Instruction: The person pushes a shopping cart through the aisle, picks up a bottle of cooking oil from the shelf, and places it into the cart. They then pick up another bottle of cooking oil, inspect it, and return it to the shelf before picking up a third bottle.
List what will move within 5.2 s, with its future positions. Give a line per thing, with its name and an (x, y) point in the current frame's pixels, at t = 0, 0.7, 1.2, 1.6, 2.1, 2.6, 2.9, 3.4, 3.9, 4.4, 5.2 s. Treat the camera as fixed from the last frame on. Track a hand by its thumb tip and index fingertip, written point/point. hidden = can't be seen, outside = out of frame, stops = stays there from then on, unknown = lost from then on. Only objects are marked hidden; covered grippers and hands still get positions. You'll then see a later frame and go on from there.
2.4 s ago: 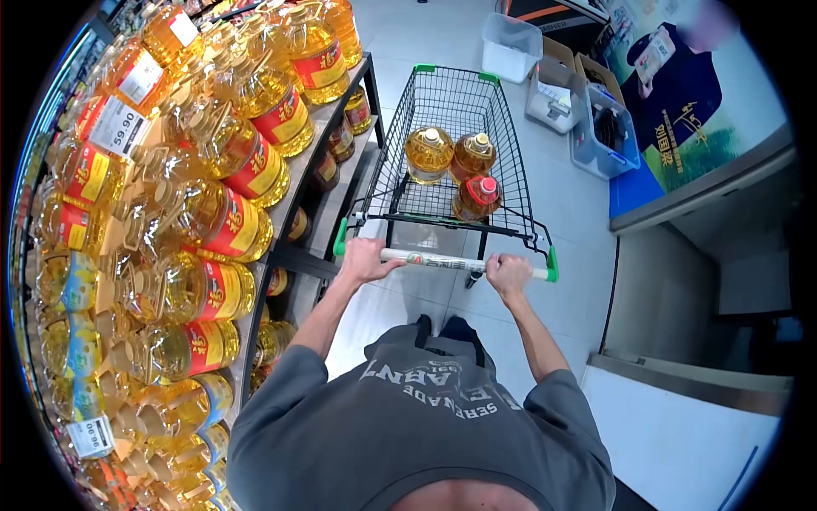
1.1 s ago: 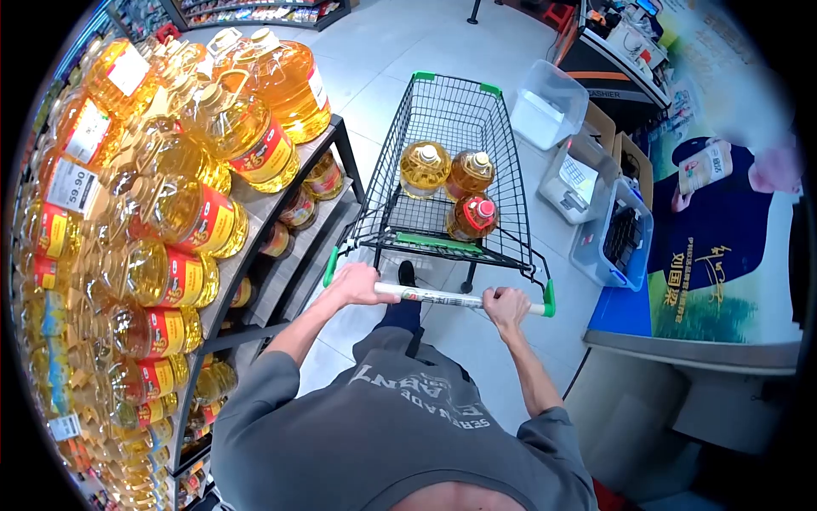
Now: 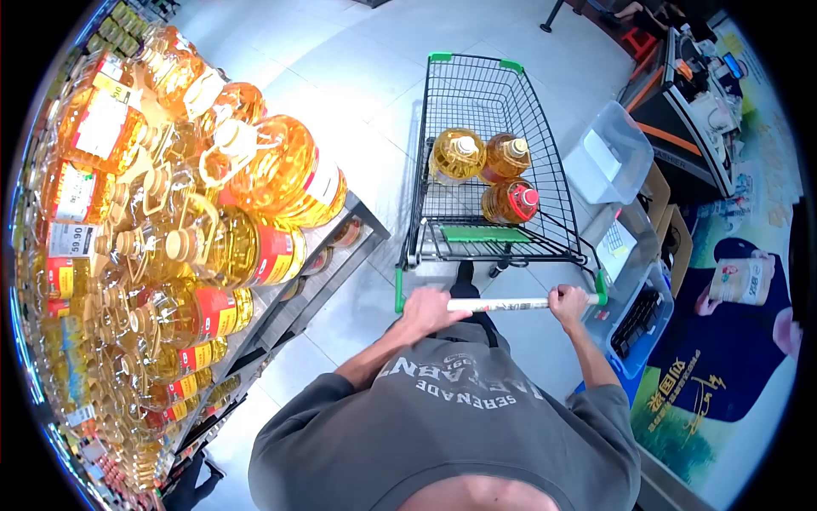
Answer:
wire shopping cart with green trim: (488, 185) (456, 123) (408, 99) (365, 81) (340, 68) (329, 58) (321, 56) stops
yellow oil jug with white label: (457, 156) (457, 156) (457, 156) (457, 156) (457, 156) (457, 156) (457, 156) (457, 156) (457, 156) (457, 156) (292, 63)
left hand: (469, 314)/(439, 306) (541, 225)/(524, 235) (498, 165)/(482, 173) (408, 140)/(395, 145) (354, 109)/(347, 114) (339, 87)/(336, 92) (335, 83)/(332, 89) (337, 75)/(334, 79) (341, 70)/(330, 79) (302, 31)/(305, 38) (291, 88)/(297, 83)
right hand: (554, 288)/(557, 296) (577, 149)/(580, 153) (520, 87)/(522, 90) (461, 66)/(466, 71) (417, 44)/(423, 51) (398, 30)/(402, 35) (392, 24)/(395, 28) (387, 16)/(391, 19) (380, 16)/(386, 15) (313, 20)/(315, 20) (281, 56)/(290, 54)

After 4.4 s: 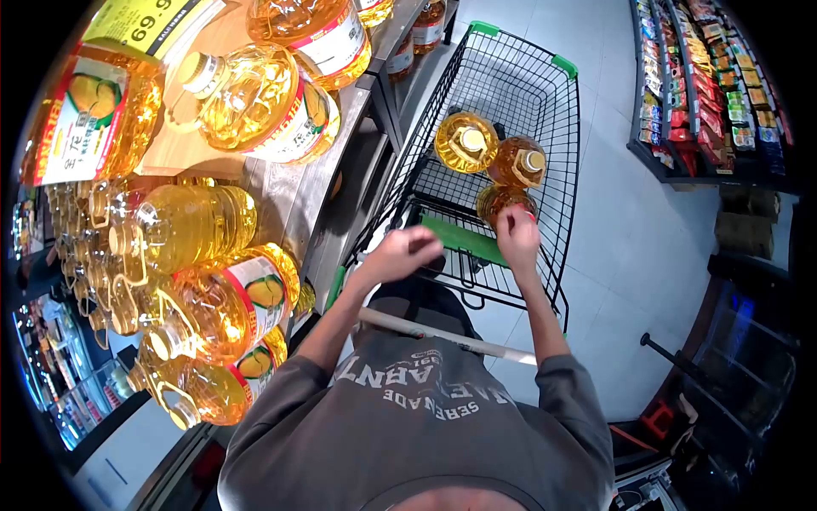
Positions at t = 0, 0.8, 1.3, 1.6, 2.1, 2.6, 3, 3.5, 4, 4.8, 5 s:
wire shopping cart with green trim: (479, 185) (479, 185) (479, 185) (479, 185) (479, 185) (479, 185) (479, 185) (479, 185) (479, 185) (489, 174) (492, 166)
yellow oil jug with white label: (466, 142) (464, 173) (463, 180) (481, 204) (517, 168) (409, 139) (292, 161) (251, 192) (257, 186) (237, 213) (237, 213)
left hand: (440, 250)/(439, 244) (435, 144)/(450, 144) (431, 147)/(450, 145) (433, 166)/(455, 164) (430, 191)/(457, 176) (355, 223)/(368, 191) (291, 221)/(290, 190) (291, 221)/(289, 195) (300, 237)/(306, 216) (472, 260)/(475, 259) (428, 240)/(430, 234)
right hand: (501, 215)/(505, 217) (450, 144)/(461, 155) (455, 139)/(468, 153) (487, 143)/(497, 156) (538, 91)/(548, 127) (171, 213)/(254, 226) (110, 292)/(154, 280) (148, 274)/(168, 247) (287, 209)/(253, 171) (522, 316)/(541, 298) (526, 308)/(541, 290)

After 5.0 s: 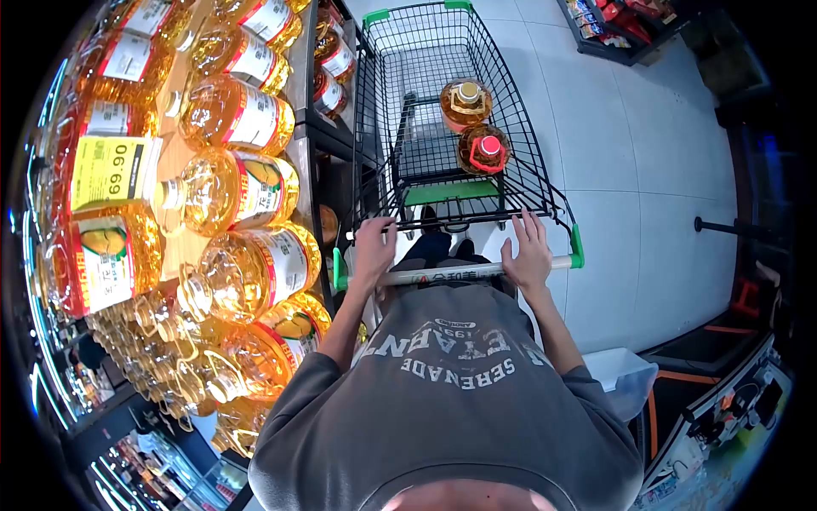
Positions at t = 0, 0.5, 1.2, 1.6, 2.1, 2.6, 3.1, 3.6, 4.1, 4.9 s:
wire shopping cart with green trim: (440, 138) (433, 98) (418, 48) (413, 26) (401, 3) outside outside outside outside outside
left hand: (394, 226)/(395, 220) (376, 185)/(367, 170) (366, 102)/(356, 94) (362, 66)/(353, 61) (365, 21)/(357, 23) outside outside outside outside outside
right hand: (510, 241)/(516, 218) (492, 185)/(495, 160) (477, 91)/(476, 72) (468, 44)/(467, 32) outside outside outside outside outside outside

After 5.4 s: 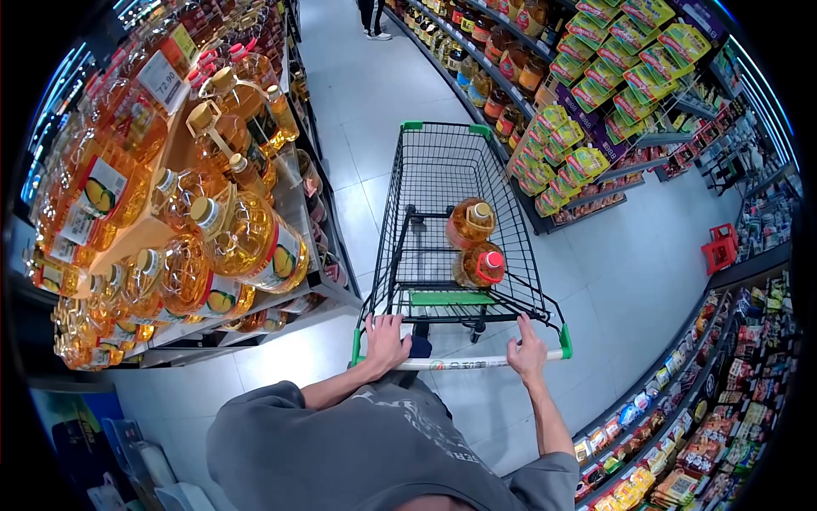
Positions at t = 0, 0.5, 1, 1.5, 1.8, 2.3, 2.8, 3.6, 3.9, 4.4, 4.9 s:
wire shopping cart with green trim: (451, 240) (432, 196) (415, 159) (394, 130) (384, 114) (368, 94) (355, 80) (347, 70) (349, 64) (343, 60) (333, 56)
left hand: (407, 336)/(400, 317) (414, 291)/(402, 274) (413, 229)/(392, 219) (376, 173)/(360, 173) (363, 149)/(351, 151) (350, 118)/(340, 119) (341, 99)/(328, 101) (327, 81)/(319, 83) (324, 76)/(317, 76) (321, 68)/(314, 68) (316, 60)/(309, 61)
right hand: (513, 341)/(519, 319) (517, 271)/(516, 252) (495, 211)/(494, 193) (459, 166)/(459, 151) (440, 138)/(442, 126) (421, 102)/(421, 94) (403, 81)/(402, 75) (384, 62)/(385, 58) (379, 56)/(381, 53) (374, 50)/(375, 47) (367, 44)/(367, 41)

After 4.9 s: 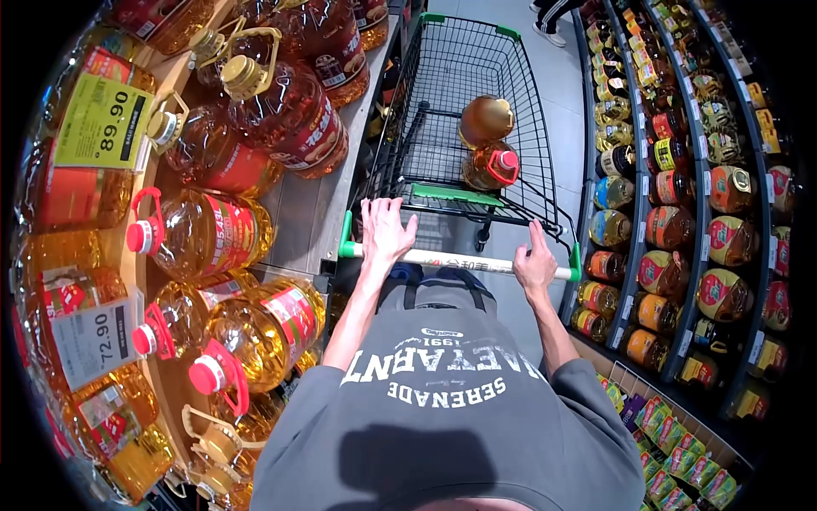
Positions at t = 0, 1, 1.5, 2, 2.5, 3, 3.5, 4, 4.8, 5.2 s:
wire shopping cart with green trim: (462, 143) (470, 126) (463, 143) stops
amber oil jug with orange label and gold cap: (485, 123) (485, 123) (485, 123) (491, 140) (488, 130) (501, 111) (522, 126) (505, 135) (478, 140) (402, 152)
left hand: (413, 216)/(400, 200) (429, 169)/(427, 166) (466, 134)/(468, 145) (470, 117)/(480, 124) (454, 117)/(473, 117) (423, 116)/(444, 103) (398, 172)/(433, 162) (415, 253)/(442, 227) (411, 249)/(437, 225) (345, 253)/(383, 219)
right hand: (524, 246)/(532, 222) (539, 215)/(538, 212) (507, 116)/(509, 103) (484, 112)/(494, 118) (476, 92)/(484, 96) (486, 4)/(498, 26) outside outside outside outside

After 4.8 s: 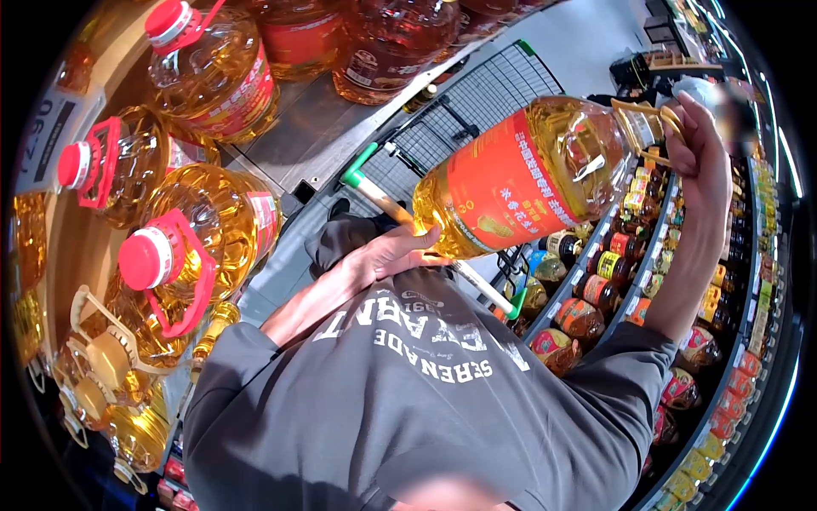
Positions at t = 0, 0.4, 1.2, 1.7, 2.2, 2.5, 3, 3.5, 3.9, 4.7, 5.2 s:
wire shopping cart with green trim: (466, 141) (466, 141) (466, 141) (466, 141) (466, 141) (466, 141) (470, 161) (483, 148) (505, 127) (547, 85) (557, 66)
amber oil jug with orange label and gold cap: (530, 176) (467, 150) (288, 143) (292, 117) (308, 112) stops
left hand: (440, 228)/(458, 218) (364, 192)/(417, 183) (267, 192)/(321, 131) (288, 166)/(347, 119) (318, 164)/(368, 140) (411, 165)/(421, 172) (423, 187)/(427, 162) (449, 167)/(452, 147) (481, 142)/(481, 126) (537, 90)/(530, 79) (557, 62)/(549, 52)
right hand: (684, 95)/(674, 111) (681, 69)/(661, 61) (250, 152)/(321, 143) (286, 95)/(315, 81) (441, 95)/(433, 46) (493, 174)/(501, 156) (488, 263)/(511, 246) (512, 246)/(529, 231) (535, 217)/(549, 207) (581, 152)/(588, 147) (598, 117)/(602, 113)

